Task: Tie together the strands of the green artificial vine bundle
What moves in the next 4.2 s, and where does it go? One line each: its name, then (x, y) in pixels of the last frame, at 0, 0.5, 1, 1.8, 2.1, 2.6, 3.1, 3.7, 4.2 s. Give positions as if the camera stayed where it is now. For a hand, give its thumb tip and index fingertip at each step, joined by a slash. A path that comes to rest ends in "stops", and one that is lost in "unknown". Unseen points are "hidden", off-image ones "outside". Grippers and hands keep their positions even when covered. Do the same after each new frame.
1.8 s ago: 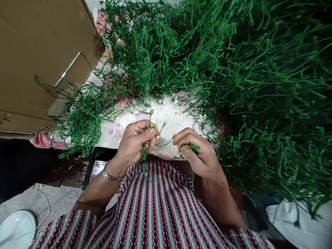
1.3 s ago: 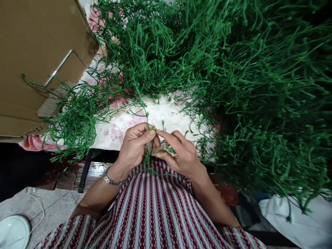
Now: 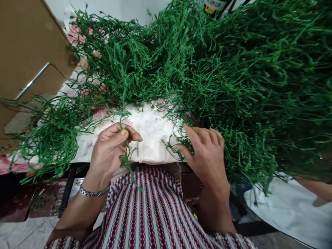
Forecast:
green artificial vine sprig: (125, 154) (131, 151) (136, 147) (135, 157) (134, 159) (132, 157) (133, 158) (134, 160) (135, 160)
left hand: (130, 131)/(132, 133) (131, 127)/(134, 131) (128, 158)/(132, 161) (132, 157)/(136, 158) (133, 158)/(135, 163) (133, 157)/(134, 158) (133, 157)/(132, 161) stops
right hand: (182, 144)/(188, 128) (135, 161)/(135, 150) (142, 151)/(138, 146) (139, 158)/(139, 154) (138, 161)/(136, 157) (139, 157)/(136, 154) (139, 159)/(136, 155) (138, 161)/(137, 161) (141, 159)/(139, 160)

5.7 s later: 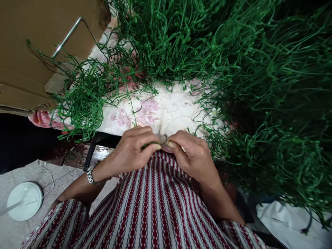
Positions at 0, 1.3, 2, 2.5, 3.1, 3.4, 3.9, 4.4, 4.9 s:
green artificial vine sprig: (159, 143) (159, 160) (148, 141) (160, 135) (163, 132) (162, 135) (160, 136) (156, 145) (156, 160)
left hand: (159, 145)/(158, 146) (153, 155)/(144, 163) (155, 129)/(155, 131) (163, 124)/(163, 126) (158, 123)/(159, 122) (158, 132)/(158, 134) (155, 135)/(154, 138) (155, 145)/(143, 151) (154, 162)/(143, 164)
right hand: (170, 145)/(169, 149) (168, 160)/(166, 164) (222, 129)/(220, 121) (155, 139)/(156, 117) (162, 139)/(164, 144) (156, 140)/(161, 145) (158, 138)/(158, 138) (157, 149)/(161, 150) (157, 156)/(158, 162)

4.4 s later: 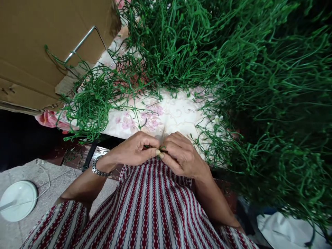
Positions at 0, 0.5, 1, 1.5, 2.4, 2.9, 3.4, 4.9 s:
green artificial vine sprig: (160, 150) (160, 165) (155, 152) (163, 140) hidden hidden hidden hidden
small pile of green vine strands: (91, 105) (91, 105) (91, 105) (91, 105) (91, 105) (89, 103) (86, 104) (82, 101)
tangled clump of green vines: (175, 47) (175, 47) (175, 47) (175, 47) (175, 47) (175, 47) (175, 47) (230, 44)
left hand: (159, 150)/(147, 156) (159, 167)/(147, 169) (155, 150)/(142, 153) (162, 135)/(153, 144) (127, 114)/(126, 118) (138, 108)/(142, 93) (127, 102)/(125, 92) (120, 91)/(120, 86)
right hand: (161, 154)/(164, 155) (161, 161)/(162, 167) (167, 153)/(166, 157) (159, 143)/(159, 143) (230, 138)/(238, 127) (200, 134)/(197, 125) (163, 97)/(159, 98) (328, 64)/(310, 67)

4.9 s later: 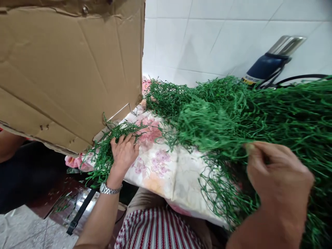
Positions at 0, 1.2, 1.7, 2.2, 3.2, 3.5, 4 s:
tangled clump of green vines: (207, 126) (186, 120) (187, 122) (185, 122) (190, 127) (192, 121) (187, 123)
green artificial vine sprig: hidden hidden hidden hidden hidden (197, 159) (291, 230)
left hand: (138, 142)/(137, 137) (128, 124)/(133, 122) (135, 137)/(137, 137) (140, 132)/(138, 123) (169, 150)/(178, 142) (182, 141)/(189, 137) (178, 143)/(182, 136)
right hand: (257, 147)/(253, 145) (170, 137)/(172, 139) (181, 135)/(181, 139) (173, 147)/(171, 148) (196, 164)/(193, 156) (206, 165)/(202, 163) outside

